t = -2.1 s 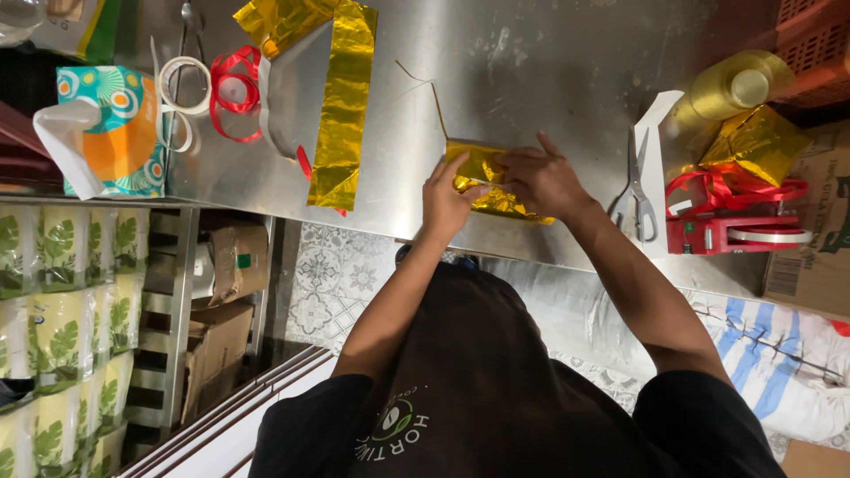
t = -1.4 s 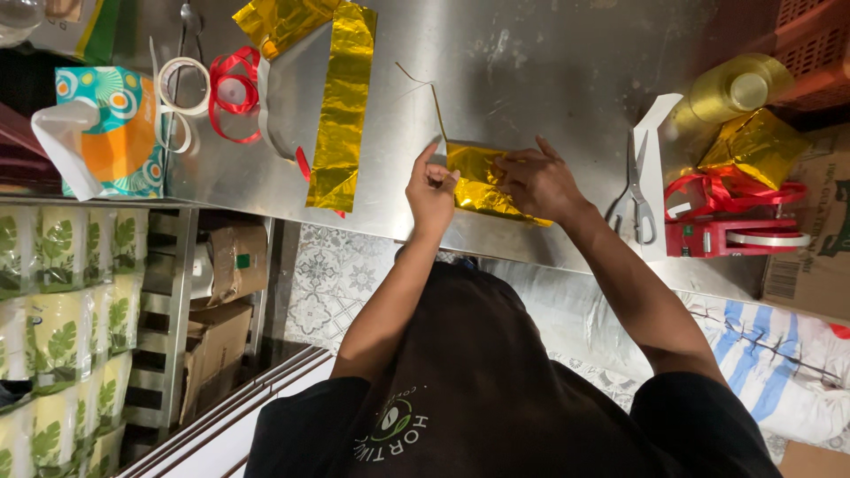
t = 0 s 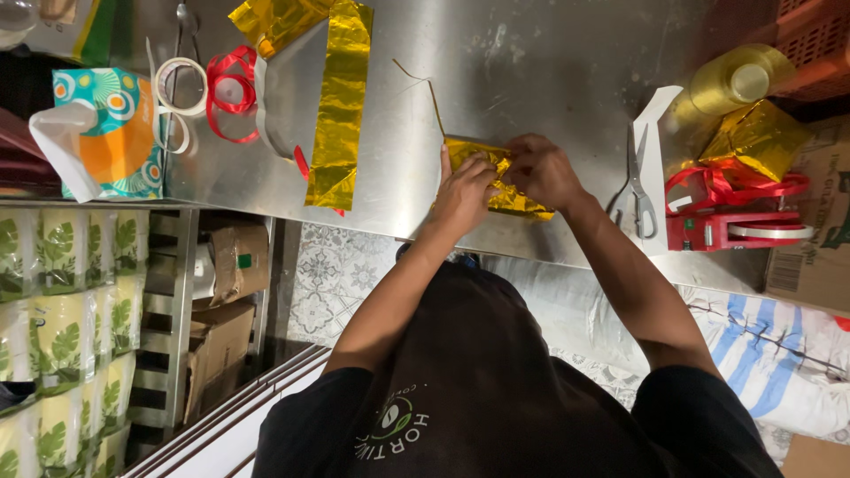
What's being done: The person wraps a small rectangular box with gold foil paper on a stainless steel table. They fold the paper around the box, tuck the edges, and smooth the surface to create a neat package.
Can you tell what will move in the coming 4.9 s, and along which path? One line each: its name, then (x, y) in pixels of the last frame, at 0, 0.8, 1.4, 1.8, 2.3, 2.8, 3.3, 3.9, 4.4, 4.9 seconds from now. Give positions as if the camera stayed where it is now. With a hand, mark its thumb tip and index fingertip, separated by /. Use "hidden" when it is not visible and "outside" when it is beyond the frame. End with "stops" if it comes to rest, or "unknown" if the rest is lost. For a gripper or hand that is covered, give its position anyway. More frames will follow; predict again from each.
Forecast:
left hand: (495, 190)/(496, 177) (494, 194)/(493, 185) (495, 193)/(507, 168) (488, 192)/(509, 171) (486, 191)/(505, 175) (479, 193)/(507, 169) (478, 197)/(512, 177) (502, 191)/(496, 167) (500, 190)/(498, 162) (491, 194)/(514, 166)
right hand: (511, 180)/(509, 171) (510, 175)/(508, 173) (506, 160)/(516, 145) (554, 163)/(557, 155) (549, 179)/(545, 183) (549, 177)/(546, 185) (550, 177)/(545, 185) (531, 186)/(531, 188) stops

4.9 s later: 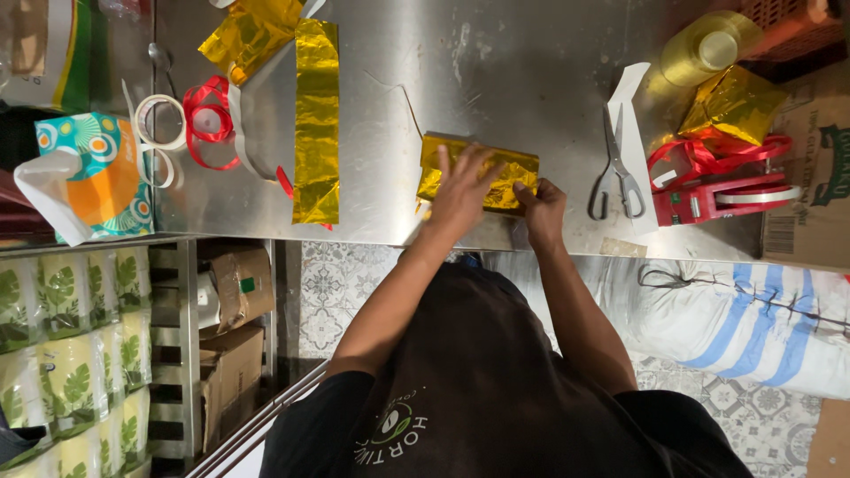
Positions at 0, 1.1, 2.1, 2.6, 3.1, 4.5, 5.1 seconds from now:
left hand: (480, 193)/(501, 163) (485, 199)/(508, 173) (445, 157)/(429, 180) (426, 169)/(424, 179) (434, 168)/(431, 168) (452, 168)/(446, 161) (445, 164)/(441, 161)
right hand: (519, 181)/(519, 188) (525, 181)/(527, 195) (506, 188)/(525, 171) (460, 193)/(459, 172) (457, 176)/(465, 175) (518, 165)/(522, 170) (507, 168)/(506, 172)

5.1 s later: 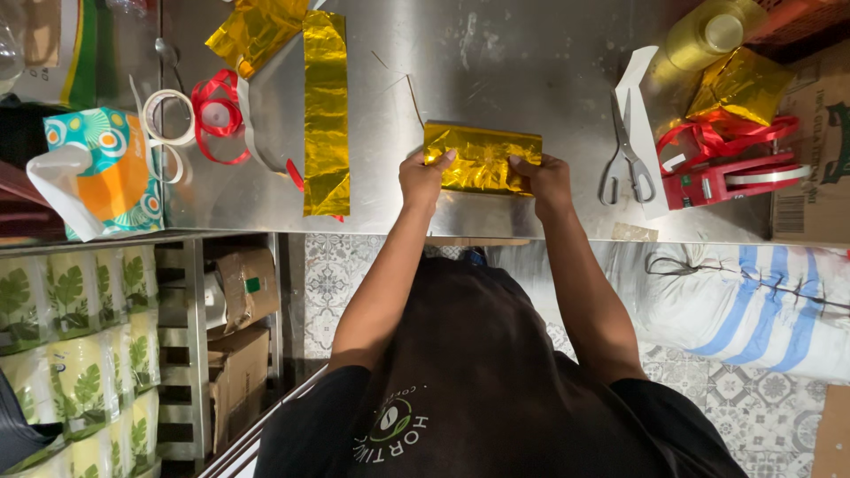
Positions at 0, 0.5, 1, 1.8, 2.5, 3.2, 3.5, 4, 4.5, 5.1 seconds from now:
small box wrapped in gold foil: (483, 159) (485, 160) (484, 160) (482, 159) (481, 158) (483, 159) (481, 159) (484, 158) (491, 149) (494, 133)
left hand: (452, 153)/(448, 150) (453, 153)/(449, 155) (446, 157)/(445, 163) (436, 145)/(430, 167) (444, 151)/(432, 167) (447, 152)/(441, 153) (449, 154)/(443, 156) (451, 150)/(444, 144) (456, 115)/(431, 100) (479, 138)/(462, 113)
right hand: (515, 157)/(514, 161) (518, 157)/(519, 157) (522, 155)/(519, 160) (533, 150)/(529, 165) (520, 154)/(518, 160) (523, 155)/(519, 160) (517, 156)/(516, 161) (519, 158)/(517, 159) (556, 151)/(577, 146) (517, 141)/(522, 143)

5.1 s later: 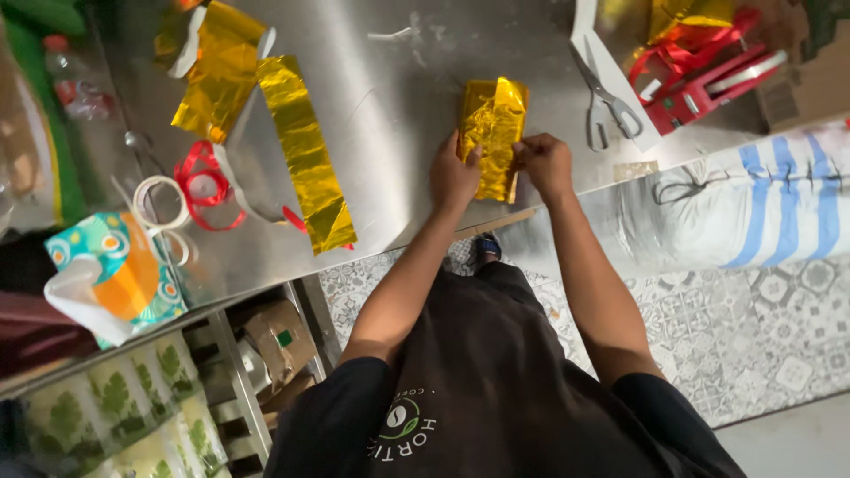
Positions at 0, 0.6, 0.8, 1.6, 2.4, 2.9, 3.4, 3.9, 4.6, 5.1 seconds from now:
small box wrapped in gold foil: (491, 139) (508, 128) (506, 121) (505, 115) (489, 132) (503, 147) (549, 154) (539, 138) (528, 137) (531, 145)
left hand: (478, 148)/(456, 129) (508, 137)/(503, 94) (507, 169)/(503, 104) (510, 156)/(518, 83) (474, 154)/(522, 96) (553, 133)/(574, 102) (545, 135)/(569, 115) (548, 191)/(589, 108) (530, 179)/(521, 95) (532, 172)/(520, 107)
right hand: (516, 142)/(521, 142) (525, 154)/(524, 160) (526, 147)/(521, 152) (530, 150)/(528, 156) (554, 172)/(554, 163) (600, 158)/(627, 152) (613, 137)/(621, 119) (599, 148)/(607, 128) (556, 138)/(553, 106) (547, 134)/(545, 126)

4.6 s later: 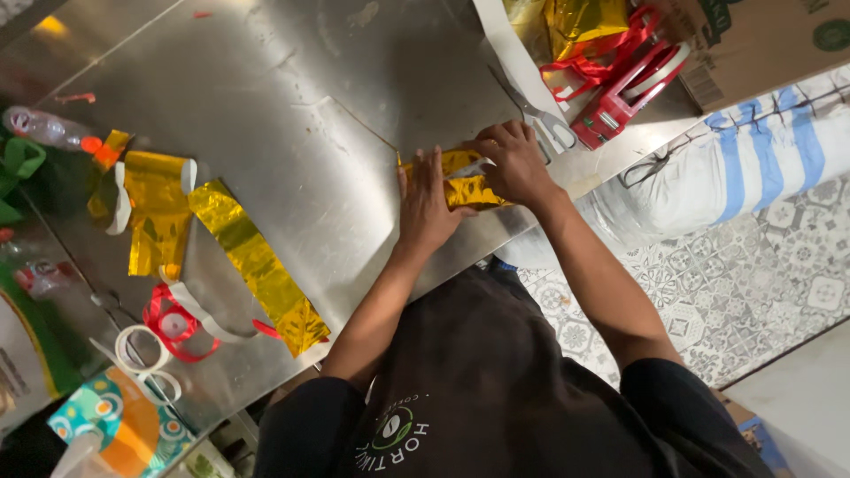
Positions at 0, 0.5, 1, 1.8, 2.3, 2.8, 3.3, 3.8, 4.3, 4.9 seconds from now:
left hand: (476, 214)/(436, 147) (478, 206)/(443, 155) (475, 203)/(449, 153) (452, 167)/(447, 169) (460, 173)/(458, 173) (454, 188)/(456, 178) (456, 192)/(457, 179) stops
right hand: (484, 172)/(468, 147) (475, 171)/(470, 164) (475, 185)/(472, 180) (476, 201)/(465, 182) (470, 208)/(462, 183) (471, 212)/(462, 190) (472, 211)/(467, 185) (501, 138)/(507, 137) (494, 142)/(496, 145) (475, 192)/(462, 170)

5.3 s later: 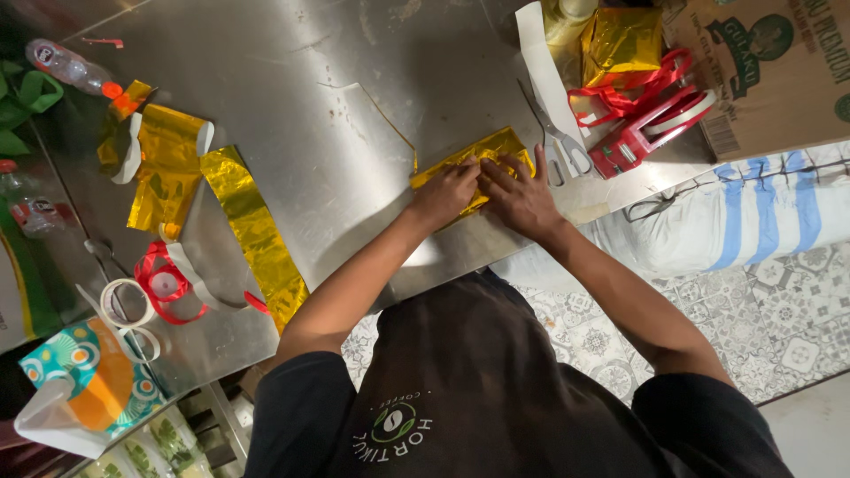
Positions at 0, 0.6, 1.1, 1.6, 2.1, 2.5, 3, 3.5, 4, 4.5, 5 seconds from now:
small box wrapped in gold foil: (473, 175) (472, 174) (471, 172) (474, 172) (472, 178) (470, 175) (469, 168) (481, 163) stops
left hand: (470, 188)/(470, 181) (469, 191)/(473, 185) (465, 197)/(472, 187) (475, 208)/(479, 190) (468, 213)/(481, 187) (471, 221)/(472, 152) (470, 218)/(477, 146) (466, 197)/(502, 142) (463, 186)/(500, 143) (469, 182)/(503, 140) (479, 172)/(500, 136)
right hand: (487, 210)/(485, 185) (483, 206)/(485, 190) (485, 206)/(481, 185) (481, 209)/(486, 173) (494, 203)/(487, 167) (491, 202)/(486, 166) (489, 198)/(485, 163) (491, 202)/(496, 163) stops

